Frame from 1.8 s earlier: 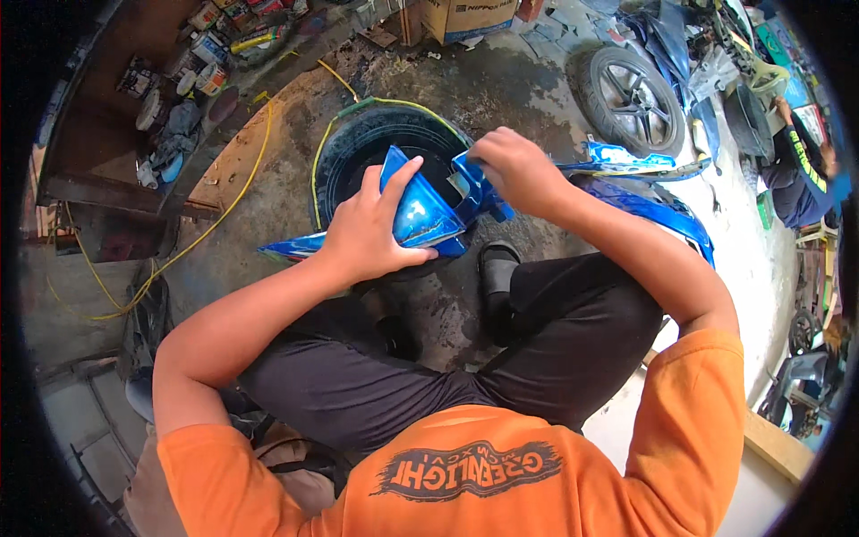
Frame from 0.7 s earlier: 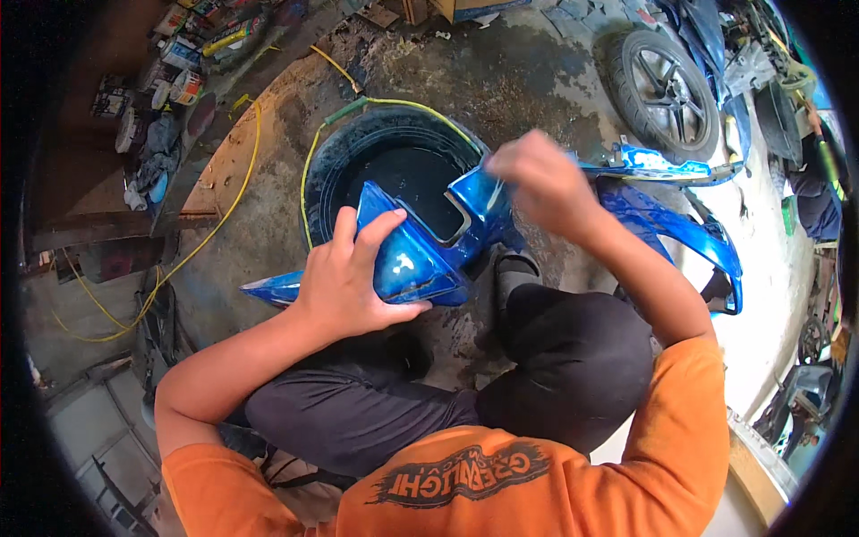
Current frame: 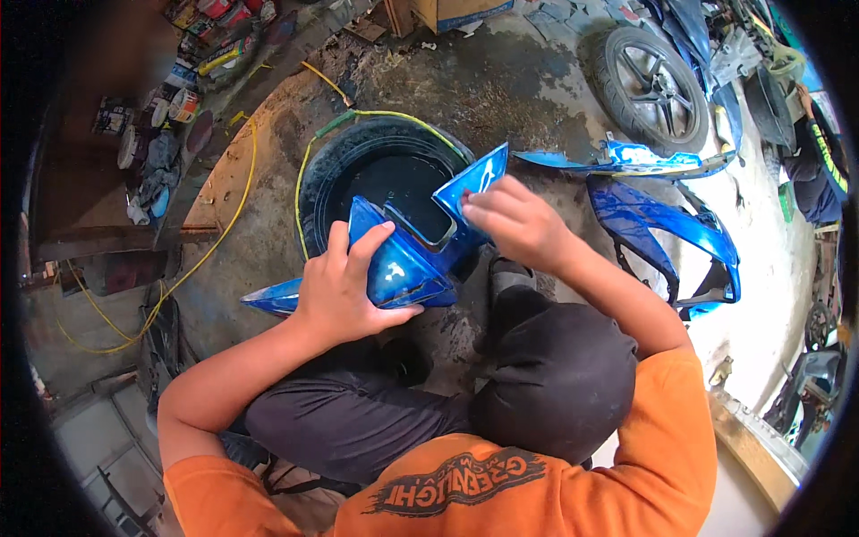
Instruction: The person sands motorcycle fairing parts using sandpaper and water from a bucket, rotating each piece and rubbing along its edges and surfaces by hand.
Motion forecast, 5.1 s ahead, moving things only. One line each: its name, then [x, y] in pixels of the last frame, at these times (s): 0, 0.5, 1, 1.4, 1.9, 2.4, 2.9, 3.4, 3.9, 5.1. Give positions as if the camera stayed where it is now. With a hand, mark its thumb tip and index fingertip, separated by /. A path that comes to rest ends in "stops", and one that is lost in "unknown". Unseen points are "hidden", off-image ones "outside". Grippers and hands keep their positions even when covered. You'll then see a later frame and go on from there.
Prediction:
small piece of sandpaper: [466, 200] [459, 196] [469, 186] [474, 171] [469, 173] [468, 172] [469, 180] [465, 182] [459, 179] [488, 152]
right hand: [496, 206]/[474, 197] [489, 200]/[472, 190] [491, 193]/[475, 181] [488, 196]/[479, 179] [479, 188]/[472, 174] [479, 178]/[473, 164] [488, 178]/[484, 164] [482, 180]/[480, 169] [480, 181]/[474, 167] [488, 177]/[477, 165]

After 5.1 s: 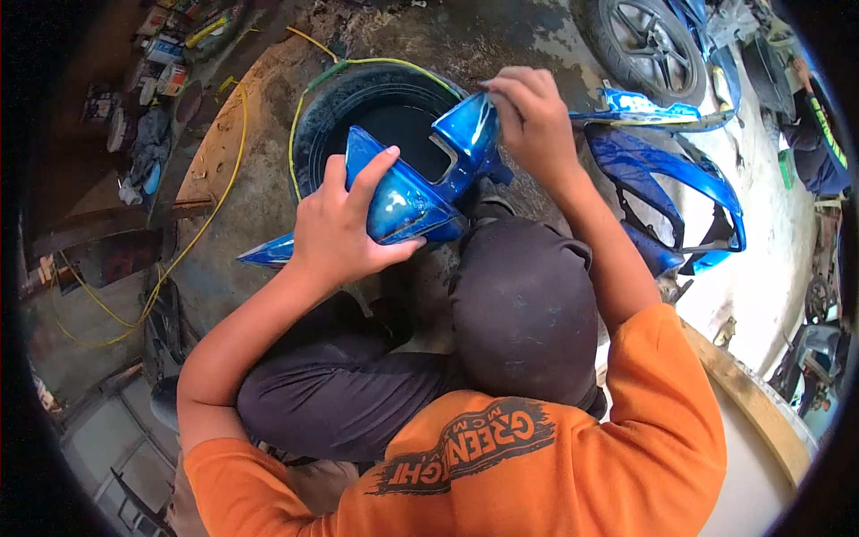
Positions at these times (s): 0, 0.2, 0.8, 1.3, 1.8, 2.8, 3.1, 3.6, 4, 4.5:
blue pointed motorcycle fairing piece: [411, 207] [413, 209] [410, 208] [413, 206] [413, 207] [415, 204] [415, 206] [416, 202] [422, 203] [418, 190]
small piece of sandpaper: [486, 87] [471, 104] [474, 91] [476, 92] [476, 89] [482, 90] [466, 109] [477, 90] [470, 109] [481, 91]

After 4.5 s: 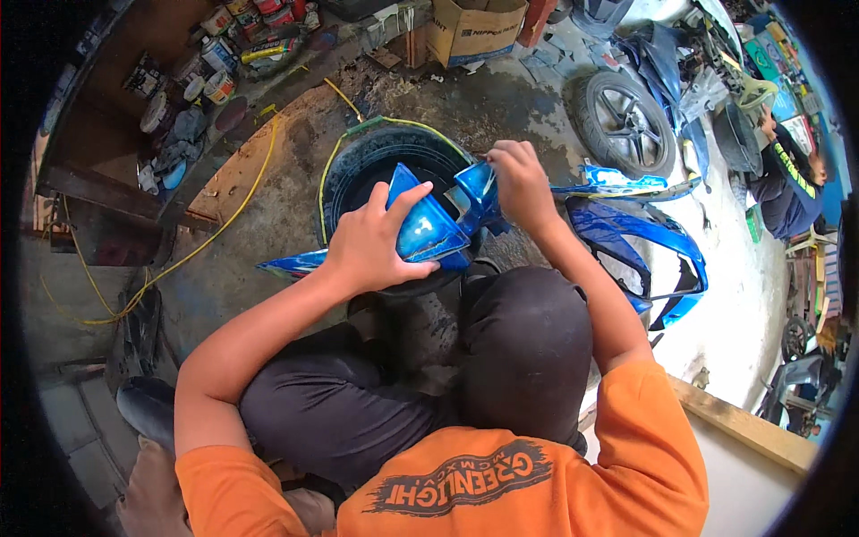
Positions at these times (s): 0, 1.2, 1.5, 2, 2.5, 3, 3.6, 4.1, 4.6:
small piece of sandpaper: [489, 158] [450, 180] [460, 180] [452, 185] [448, 180] [451, 182] [474, 164] [491, 162] [457, 196]
right hand: [494, 171]/[484, 160] [466, 195]/[454, 180] [473, 195]/[462, 180] [470, 198]/[458, 184] [463, 194]/[454, 182] [468, 194]/[457, 179] [480, 179]/[475, 167] [503, 172]/[496, 161] [478, 197]/[472, 186]

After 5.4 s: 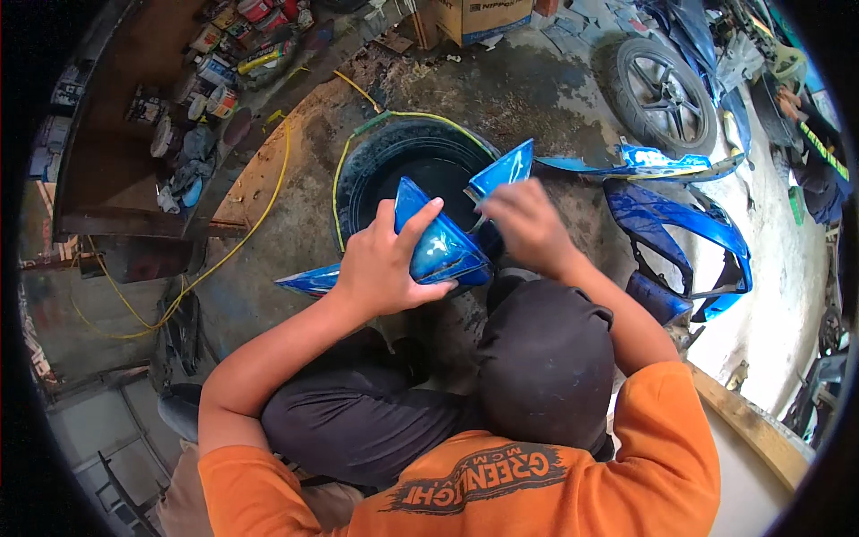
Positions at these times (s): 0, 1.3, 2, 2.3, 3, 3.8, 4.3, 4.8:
small piece of sandpaper: [481, 209] [500, 191] [494, 196] [487, 197] [517, 178] [502, 200] [508, 175] [515, 172]
right hand: [501, 208]/[493, 199] [511, 200]/[500, 191] [510, 194]/[502, 186] [509, 188]/[500, 182] [522, 184]/[518, 174] [519, 200]/[511, 190] [522, 186]/[511, 173] [522, 179]/[517, 167]

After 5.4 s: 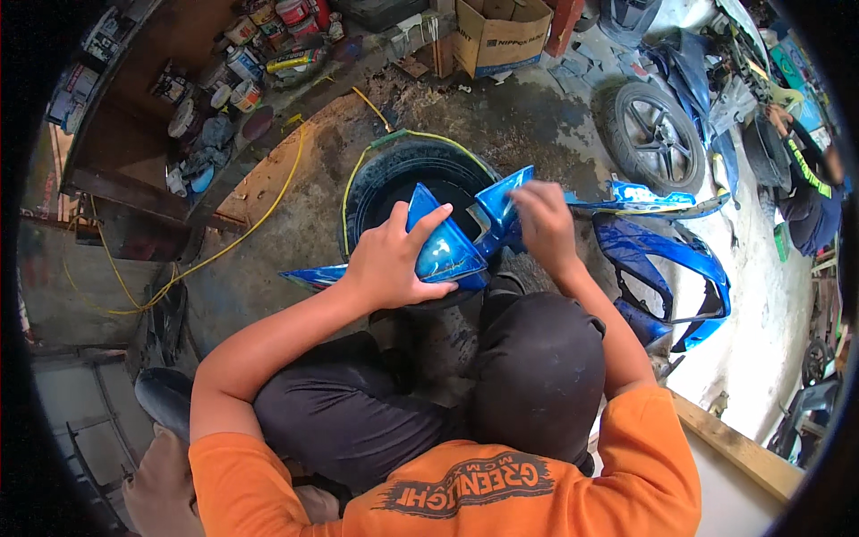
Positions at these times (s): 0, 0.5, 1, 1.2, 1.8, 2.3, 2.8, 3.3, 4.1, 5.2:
small piece of sandpaper: [513, 195] [498, 209] [514, 192] [519, 187] [519, 178] [497, 201] [489, 203] [518, 174] [491, 196] [492, 198]
left hand: [445, 283]/[449, 200] [445, 285]/[448, 201] [446, 284]/[447, 200] [445, 284]/[447, 200] [444, 283]/[447, 200] [443, 286]/[446, 203] [442, 287]/[445, 204] [443, 285]/[445, 201] [445, 284]/[445, 199] [426, 297]/[449, 208]

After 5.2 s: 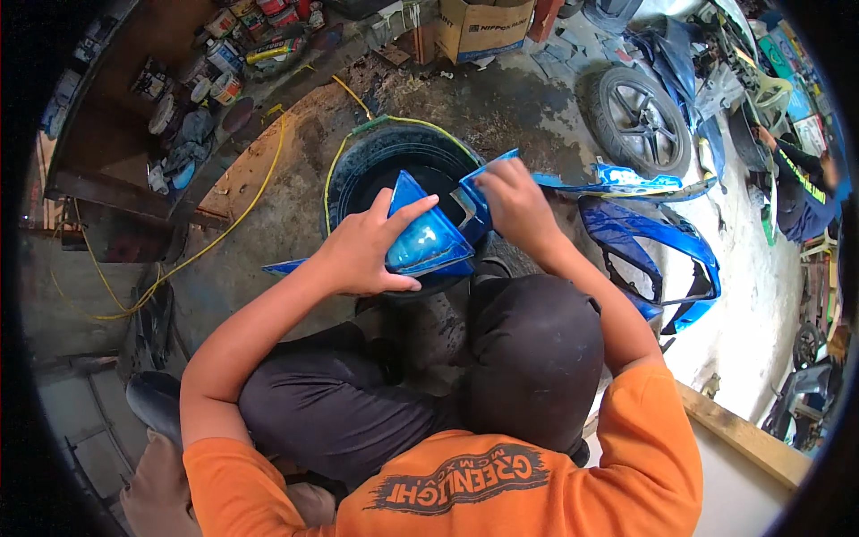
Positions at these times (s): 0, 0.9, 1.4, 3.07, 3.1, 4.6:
small piece of sandpaper: [478, 181] [474, 184] [492, 166] [498, 166] [506, 159] [499, 163]
right hand: [495, 182]/[486, 173] [496, 181]/[486, 176] [499, 176]/[492, 167] [496, 185]/[490, 178] [503, 175]/[499, 168] [508, 168]/[502, 159]

